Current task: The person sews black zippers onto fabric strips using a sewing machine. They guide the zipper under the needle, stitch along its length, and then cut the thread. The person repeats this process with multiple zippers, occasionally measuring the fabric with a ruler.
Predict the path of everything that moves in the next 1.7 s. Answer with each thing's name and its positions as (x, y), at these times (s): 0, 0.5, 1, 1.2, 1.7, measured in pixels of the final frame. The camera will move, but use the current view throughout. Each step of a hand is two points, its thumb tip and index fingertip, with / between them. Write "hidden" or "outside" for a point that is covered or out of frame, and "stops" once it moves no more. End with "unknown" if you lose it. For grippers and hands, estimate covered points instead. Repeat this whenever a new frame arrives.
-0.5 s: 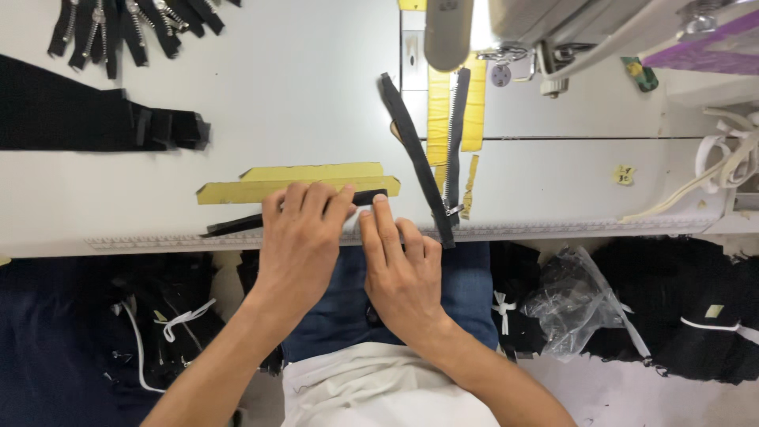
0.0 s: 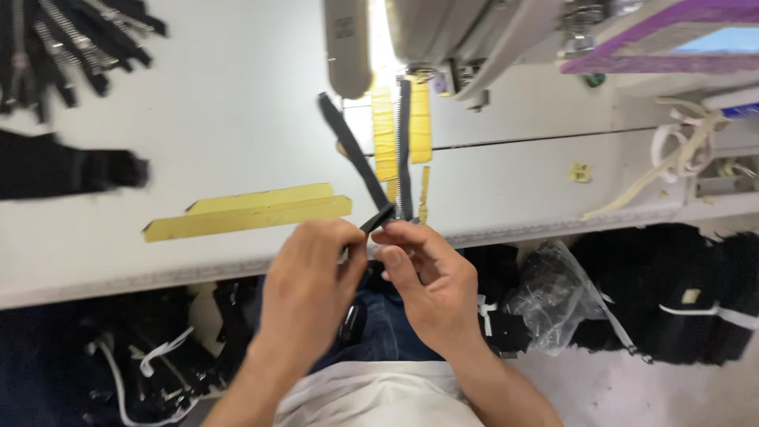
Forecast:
folded black fabric strip: (353, 237) (393, 191) (406, 176) (399, 161) (399, 157)
left hand: (355, 243)/(354, 238) (408, 193)/(389, 176) (396, 147)/(382, 147) (399, 148)/(381, 158) (402, 181)/(393, 156)
right hand: (384, 250)/(380, 236) (407, 141)/(403, 151) (421, 99)/(420, 121) (416, 108)/(437, 132) (408, 118)/(424, 134)

